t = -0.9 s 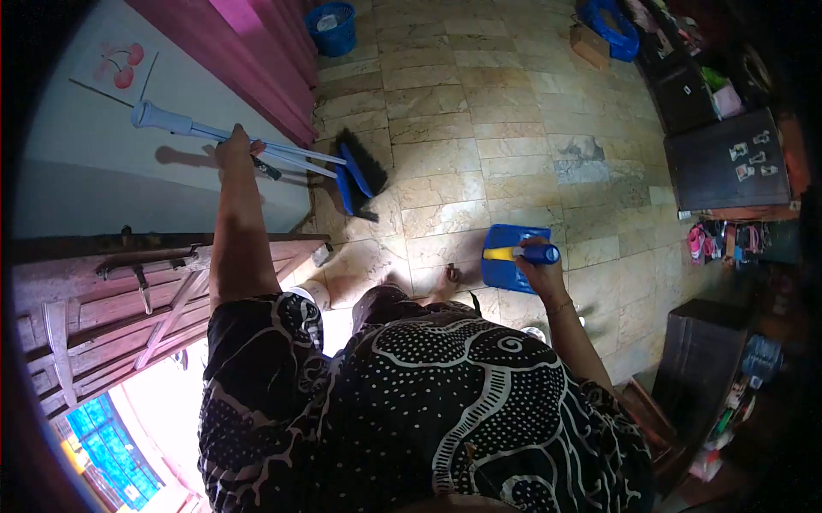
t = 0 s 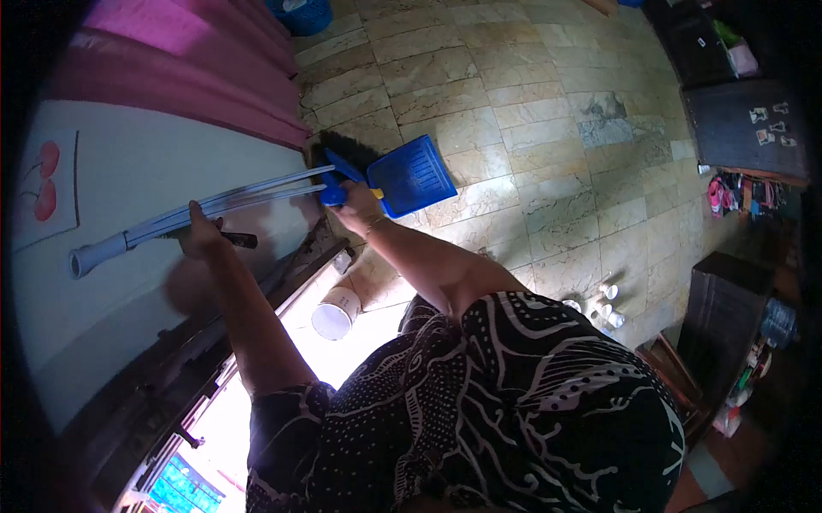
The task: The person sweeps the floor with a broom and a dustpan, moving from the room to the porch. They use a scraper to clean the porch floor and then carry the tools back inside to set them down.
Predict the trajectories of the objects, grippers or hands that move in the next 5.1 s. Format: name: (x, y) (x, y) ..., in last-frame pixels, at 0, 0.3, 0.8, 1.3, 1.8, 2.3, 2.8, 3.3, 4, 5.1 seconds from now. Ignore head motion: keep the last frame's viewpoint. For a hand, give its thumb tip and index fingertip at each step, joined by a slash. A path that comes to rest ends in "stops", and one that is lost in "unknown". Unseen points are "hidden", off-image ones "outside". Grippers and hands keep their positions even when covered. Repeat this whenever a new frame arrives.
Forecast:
blue dustpan with yellow and blue handle: (401, 181) (405, 195) (389, 130) (346, 104) (351, 121) stops
metal scraper with dark handle: (226, 237) (223, 234) (205, 243) (216, 250) (287, 249) (536, 214) (588, 331) (595, 326) hidden hidden
left hand: (195, 199)/(191, 209) (191, 199)/(185, 210) (198, 206)/(188, 216) (215, 213)/(180, 241) (274, 240)/(278, 219) (555, 216)/(538, 199) unknown
right hand: (328, 199)/(338, 189) (339, 185)/(349, 178) (315, 129)/(322, 119) (278, 124)/(290, 104) (347, 190)/(357, 184) (528, 264)/(524, 263) (586, 349)/(579, 354) (583, 332)/(577, 340) (586, 337)/(579, 339) (671, 308)/(668, 307)

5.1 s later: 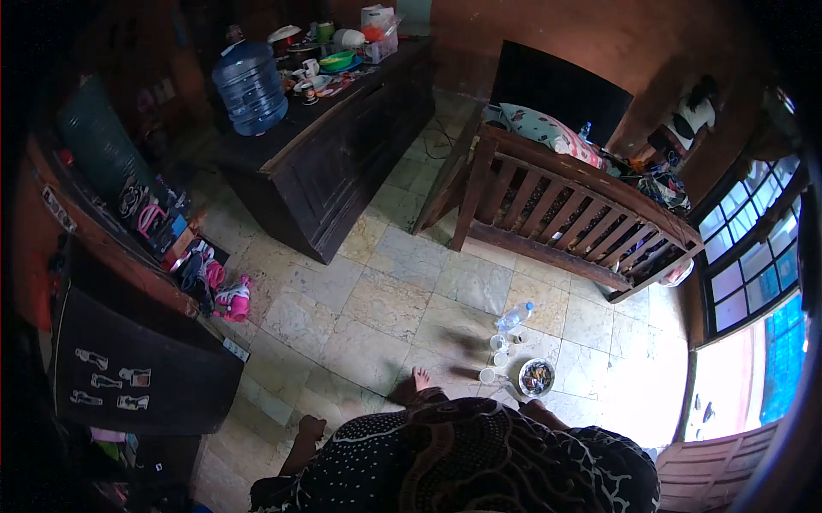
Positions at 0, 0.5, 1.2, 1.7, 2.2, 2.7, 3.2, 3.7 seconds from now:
metal scraper with dark handle: hidden (509, 308) (492, 281) (480, 263) (435, 215) (488, 123) (502, 127) (506, 137)
left hand: (327, 422)/(321, 419) (325, 382)/(321, 379) (287, 270)/(286, 266) (322, 251)/(317, 251) (339, 204)/(335, 207) (397, 151)/(395, 151) (430, 130)/(429, 131) (438, 107)/(435, 110)
right hand: (519, 405)/(522, 409) (507, 316)/(512, 325) (453, 321)/(454, 325) (478, 270)/(479, 278) (436, 225)/(438, 227) (481, 127)/(486, 128) (491, 125)/(507, 132) (494, 136)/(514, 138)

